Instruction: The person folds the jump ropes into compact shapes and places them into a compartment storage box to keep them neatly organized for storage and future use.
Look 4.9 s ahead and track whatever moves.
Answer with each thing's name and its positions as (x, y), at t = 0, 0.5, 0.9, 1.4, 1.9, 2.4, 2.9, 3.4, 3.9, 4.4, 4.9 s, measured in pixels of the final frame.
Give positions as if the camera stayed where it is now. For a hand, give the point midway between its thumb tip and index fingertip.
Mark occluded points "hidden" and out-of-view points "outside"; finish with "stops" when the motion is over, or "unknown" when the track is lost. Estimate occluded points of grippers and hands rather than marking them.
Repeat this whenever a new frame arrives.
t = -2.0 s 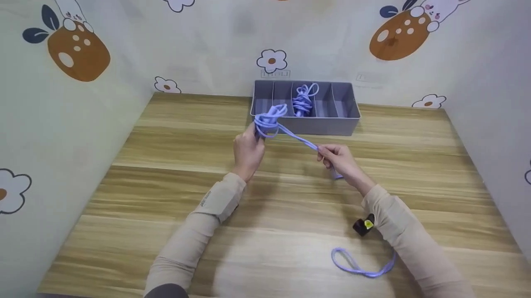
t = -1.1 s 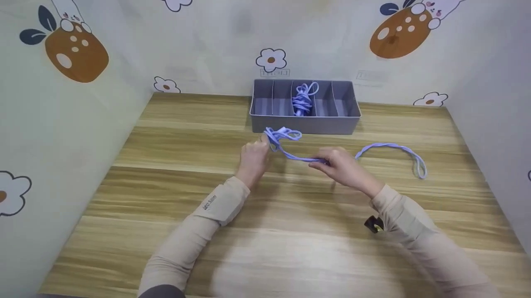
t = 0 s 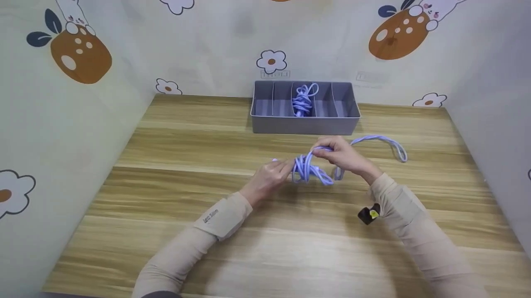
light blue jump rope: (304, 168) (305, 165) (301, 152) (280, 133) (262, 128) (262, 134) (277, 143) (295, 156) (309, 167) (304, 154) (295, 146)
left hand: (288, 167) (289, 167) (287, 159) (274, 146) (261, 141) (253, 148) (265, 158) (280, 164) (291, 171) (293, 164) (286, 159)
right hand: (309, 156) (304, 151) (308, 148) (306, 152) (312, 166) (313, 173) (299, 187) (298, 166) (304, 147) stops

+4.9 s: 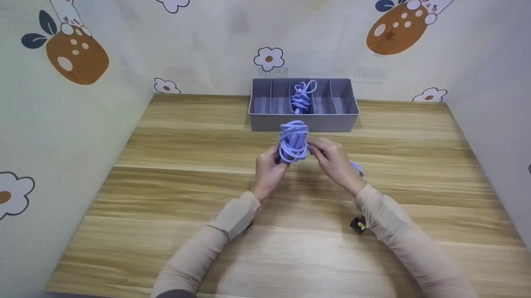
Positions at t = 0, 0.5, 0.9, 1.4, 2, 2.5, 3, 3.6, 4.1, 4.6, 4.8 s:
light blue jump rope: (293, 144) (268, 131) (268, 131) (290, 152) (305, 170) (309, 171) (303, 157) (288, 140) (285, 139) stops
left hand: (285, 157) (267, 147) (263, 149) (272, 166) (286, 172) (292, 172) (287, 166) (277, 152) (274, 152) stops
right hand: (304, 148) (311, 155) (310, 159) (300, 162) (300, 161) (306, 149) (310, 150) (301, 154) (301, 161) (306, 170) (303, 181)

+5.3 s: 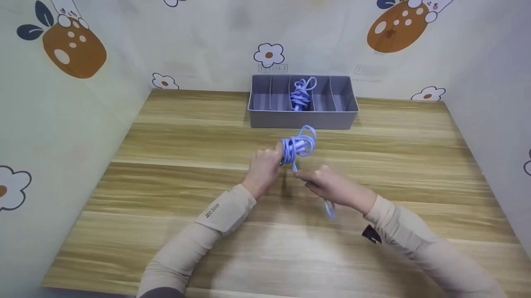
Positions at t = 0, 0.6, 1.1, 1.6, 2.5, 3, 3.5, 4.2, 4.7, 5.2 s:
light blue jump rope: (295, 148) (306, 180) (316, 198) (312, 174) (295, 154) (296, 153) (301, 156) (297, 160) (299, 161) (299, 166)
left hand: (274, 157) (287, 177) (296, 193) (297, 179) (289, 168) (290, 167) (289, 168) (285, 170) stops
right hand: (297, 181) (308, 176) (318, 185) (321, 160) (331, 146) (319, 148) (337, 136) (319, 142) (314, 150) (313, 154)

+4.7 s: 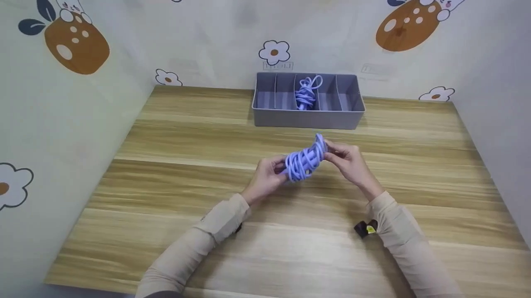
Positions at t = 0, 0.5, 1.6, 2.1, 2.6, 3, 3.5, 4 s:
light blue jump rope: (304, 162) (304, 167) (298, 166) (293, 163) (295, 167) (298, 173) (301, 170) (306, 163)
right hand: (319, 151) (317, 155) (316, 158) (314, 151) (311, 161) (314, 167) (315, 157) (313, 141)

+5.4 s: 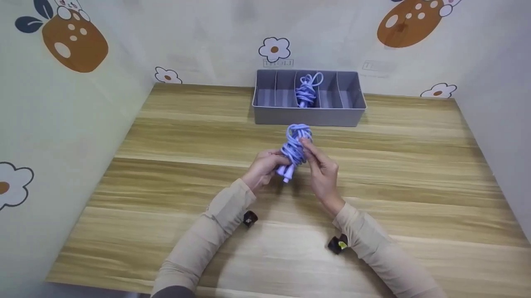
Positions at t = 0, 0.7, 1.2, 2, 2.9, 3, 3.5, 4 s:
light blue jump rope: (295, 149) (293, 145) (289, 138) (305, 148) (304, 128) (310, 123) (325, 105) (328, 87)
left hand: (288, 162) (286, 159) (283, 154) (295, 162) (299, 142) (301, 139) (315, 122) (322, 105)
right hand: (301, 150) (304, 148) (304, 150) (322, 130) (302, 145) (307, 141) (326, 120) (331, 100)

